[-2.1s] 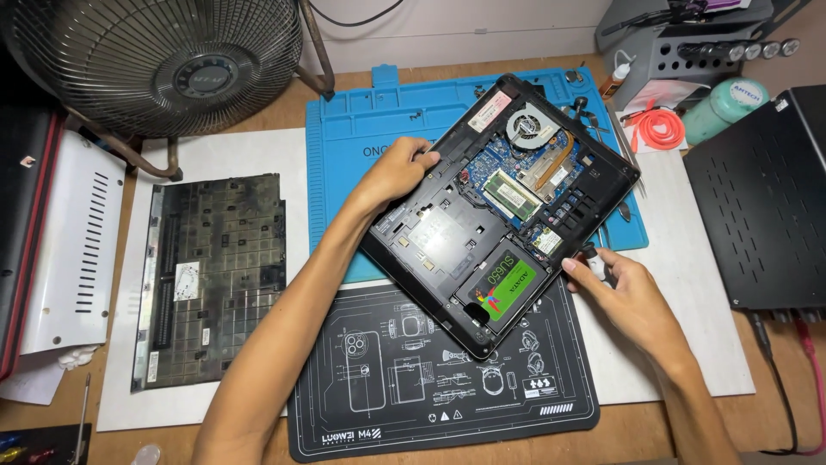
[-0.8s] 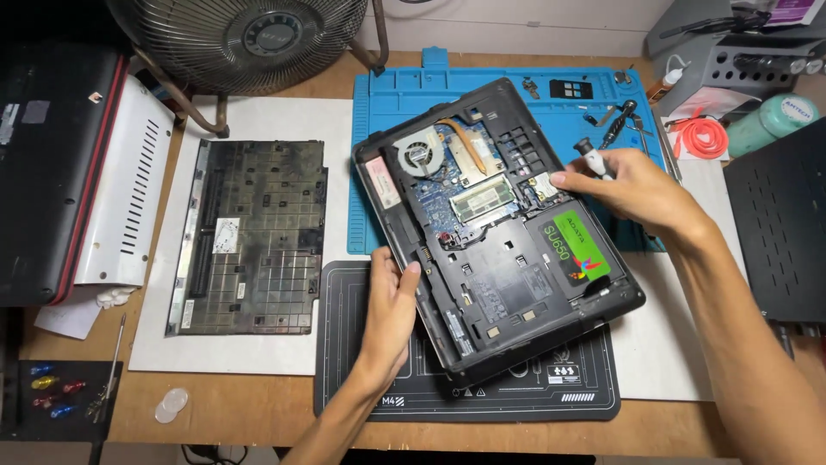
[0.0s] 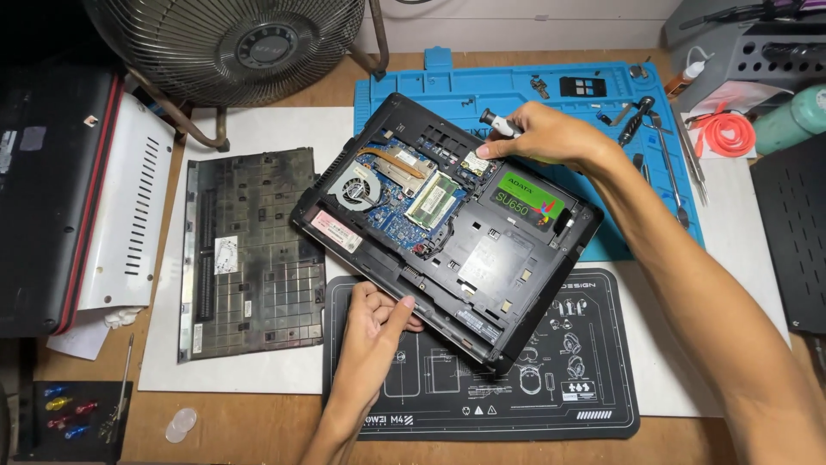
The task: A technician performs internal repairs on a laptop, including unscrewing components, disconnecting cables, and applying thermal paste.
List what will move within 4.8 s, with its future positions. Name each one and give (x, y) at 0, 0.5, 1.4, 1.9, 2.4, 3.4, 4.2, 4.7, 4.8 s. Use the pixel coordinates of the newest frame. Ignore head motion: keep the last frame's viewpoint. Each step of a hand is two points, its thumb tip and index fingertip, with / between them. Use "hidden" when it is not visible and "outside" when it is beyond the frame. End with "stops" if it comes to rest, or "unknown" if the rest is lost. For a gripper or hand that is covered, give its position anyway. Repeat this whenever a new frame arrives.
black laptop with exposed internals: (447, 232) (445, 231) (445, 227) (446, 232) (453, 225) (447, 226) (454, 212) (588, 203) (594, 204)
white and black precision screwdriver: (503, 127) (489, 132) (486, 142) (554, 145) (578, 143) (605, 293) (597, 279) (758, 192) (758, 189)
left hand: (409, 297)/(394, 296) (393, 304)/(388, 286) (381, 299)/(387, 289) (410, 325)/(390, 289) (475, 218)/(485, 178) (359, 141)/(356, 160) (348, 147)/(340, 157) (466, 183)/(429, 204) (477, 184)/(441, 207)
right hand: (477, 155)/(515, 157) (465, 160)/(504, 153) (471, 169)/(497, 157) (544, 162)/(571, 167) (577, 164)/(570, 152) (566, 293)/(565, 266) (548, 270)/(554, 277) (711, 190)/(697, 201) (715, 184)/(704, 203)

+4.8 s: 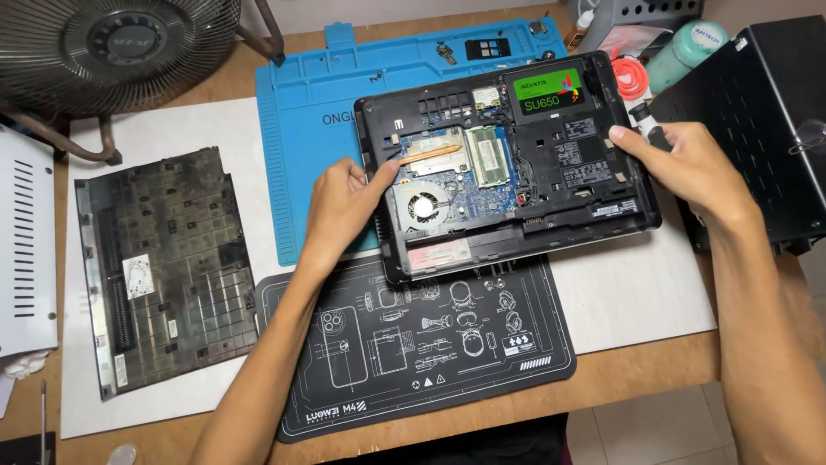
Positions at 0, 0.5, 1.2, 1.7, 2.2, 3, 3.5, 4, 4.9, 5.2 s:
white and black precision screwdriver: (652, 130) (638, 123) (530, 39) (393, 34) (406, 30) (425, 16) (424, 16) (423, 14) (414, 139) (426, 204)
left hand: (394, 164)/(363, 192) (402, 167)/(372, 195) (360, 101)/(352, 127) (367, 87)/(367, 78) (375, 82)/(370, 85) (373, 63)/(366, 58) (368, 61)/(363, 57) (365, 66)/(359, 60) (379, 152)/(389, 149) (408, 228)/(424, 218)
right hand: (614, 131)/(609, 152) (605, 127)/(620, 160) (519, 60)/(509, 39) (388, 36)/(392, 24) (399, 33)/(404, 20) (428, 8)/outside (426, 8)/outside (421, 8)/outside (403, 166)/(399, 134) (426, 235)/(408, 200)

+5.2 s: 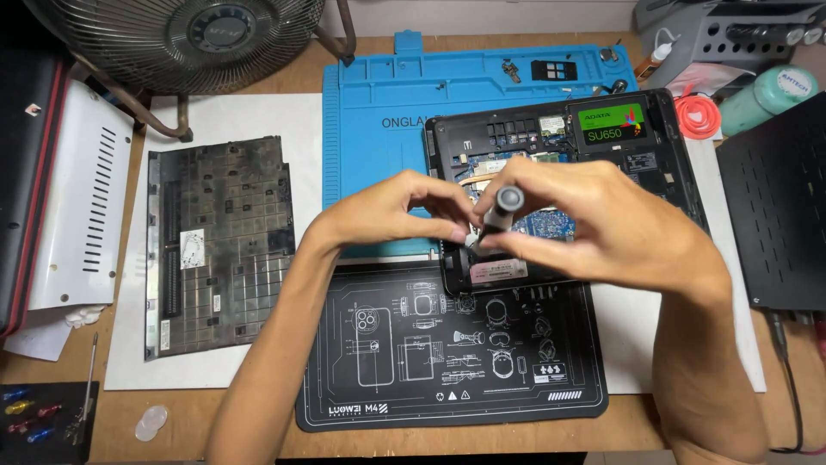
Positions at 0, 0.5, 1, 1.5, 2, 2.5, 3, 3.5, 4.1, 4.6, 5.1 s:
white and black precision screwdriver: (496, 220) (474, 243) (499, 257) (505, 243) (501, 252) (496, 250) (499, 253) (497, 257) (621, 81) (498, 49) (496, 42)
left hand: (466, 239)/(481, 232) (460, 257)/(464, 255) (480, 282)/(494, 269) (484, 265)/(487, 272) (479, 263)/(484, 273) (479, 254)/(489, 266) (479, 263)/(491, 273) (481, 274)/(487, 281) (408, 112)/(416, 121) (426, 87)/(433, 84) (444, 94)/(436, 91)
right hand: (491, 251)/(477, 214) (472, 271)/(462, 244) (467, 295)/(486, 233) (481, 273)/(507, 237) (496, 279)/(491, 258) (491, 275)/(482, 256) (492, 275)/(482, 260) (498, 277)/(495, 263) (618, 81)/(636, 50) (503, 44)/(507, 34) (500, 40)/(504, 28)

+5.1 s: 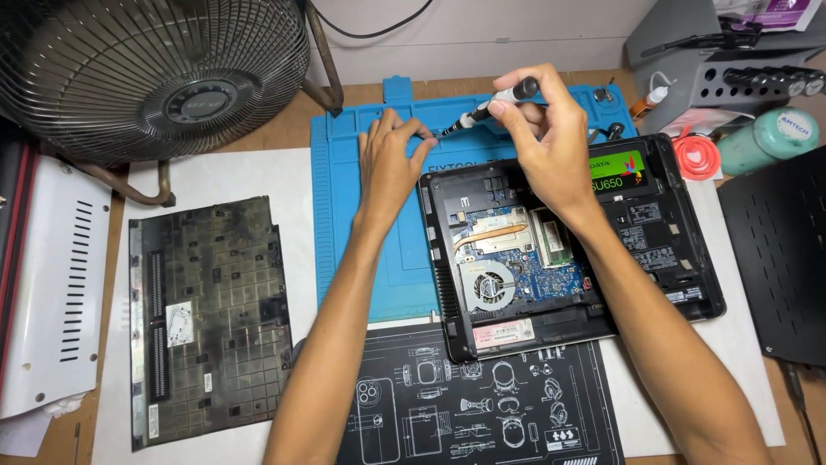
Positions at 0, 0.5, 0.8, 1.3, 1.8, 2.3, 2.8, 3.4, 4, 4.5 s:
white and black precision screwdriver: (490, 106) (516, 97) (518, 93) (513, 94) (511, 96) (528, 100) (535, 144) (532, 149) stops
tiny screw: hidden hidden (439, 130) (437, 132) (438, 134) (460, 156) (504, 199) hidden hidden hidden
left hand: (437, 142)/(429, 140) (432, 127)/(431, 131) (438, 135)/(426, 133) (432, 133)/(423, 128) (431, 137)/(422, 131) (443, 144)/(448, 128) (476, 149)/(482, 137) (518, 199)/(516, 166) (520, 177)/(530, 180) (525, 205)/(527, 171)
right hand: (495, 104)/(499, 93) (528, 89)/(534, 75) (539, 79)/(543, 68) (533, 81)/(535, 70) (526, 88)/(529, 70) (532, 97)/(547, 72) (524, 152)/(531, 127) (519, 164)/(522, 145) (527, 162)/(520, 141) (513, 171)/(529, 147)

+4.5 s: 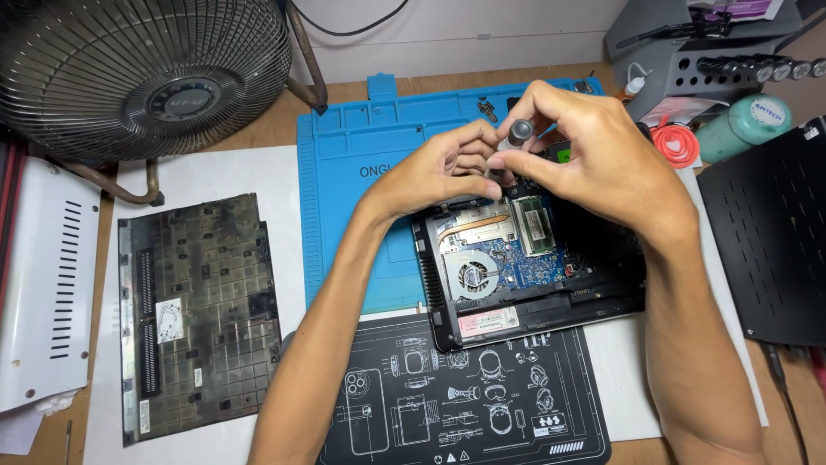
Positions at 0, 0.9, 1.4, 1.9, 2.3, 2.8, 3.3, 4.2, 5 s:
white and black precision screwdriver: (512, 143) (524, 139) (521, 140) (509, 137) (480, 118) (495, 107) (504, 93) (531, 63) (641, 80)
tiny screw: hidden hidden hidden hidden hidden hidden hidden (440, 106) (513, 119)
left hand: (505, 195)/(506, 163) (507, 185)/(512, 158) (509, 171)/(502, 177) (410, 116)/(432, 119) (409, 134)/(420, 130) (421, 140)/(418, 136) (396, 135)/(410, 134) (436, 110)/(424, 104) (505, 123)/(491, 118)
right hand: (491, 162)/(506, 138) (497, 159)/(510, 143) (491, 166)/(533, 142) (507, 149)/(501, 131) (481, 125)/(484, 107) (499, 116)/(500, 94) (507, 100)/(515, 74) (545, 62)/(562, 33) (670, 70)/(700, 50)

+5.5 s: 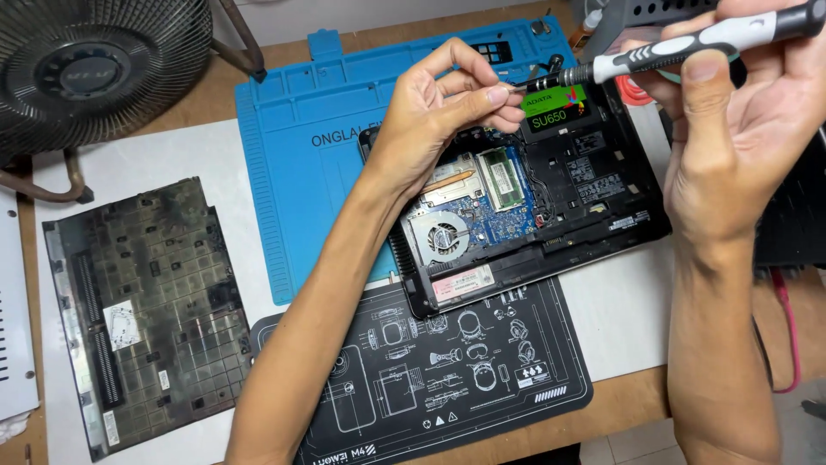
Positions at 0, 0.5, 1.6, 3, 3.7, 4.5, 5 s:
white and black precision screwdriver: (665, 52) (666, 87) (516, 215) (522, 214) (490, 211) (388, 57) (408, 49)
left hand: (506, 96)/(492, 88) (531, 140)/(537, 77) (492, 247)/(507, 214) (509, 239)/(534, 226) (403, 74)/(409, 72) (350, 87)/(360, 85) (373, 95)/(373, 86)
right hand: (699, 45)/(735, 11) (677, 87)/(788, 12) (537, 225)/(537, 208) (519, 225)/(545, 212) (487, 242)/(513, 201) (385, 68)/(378, 46) (405, 58)/(412, 31)

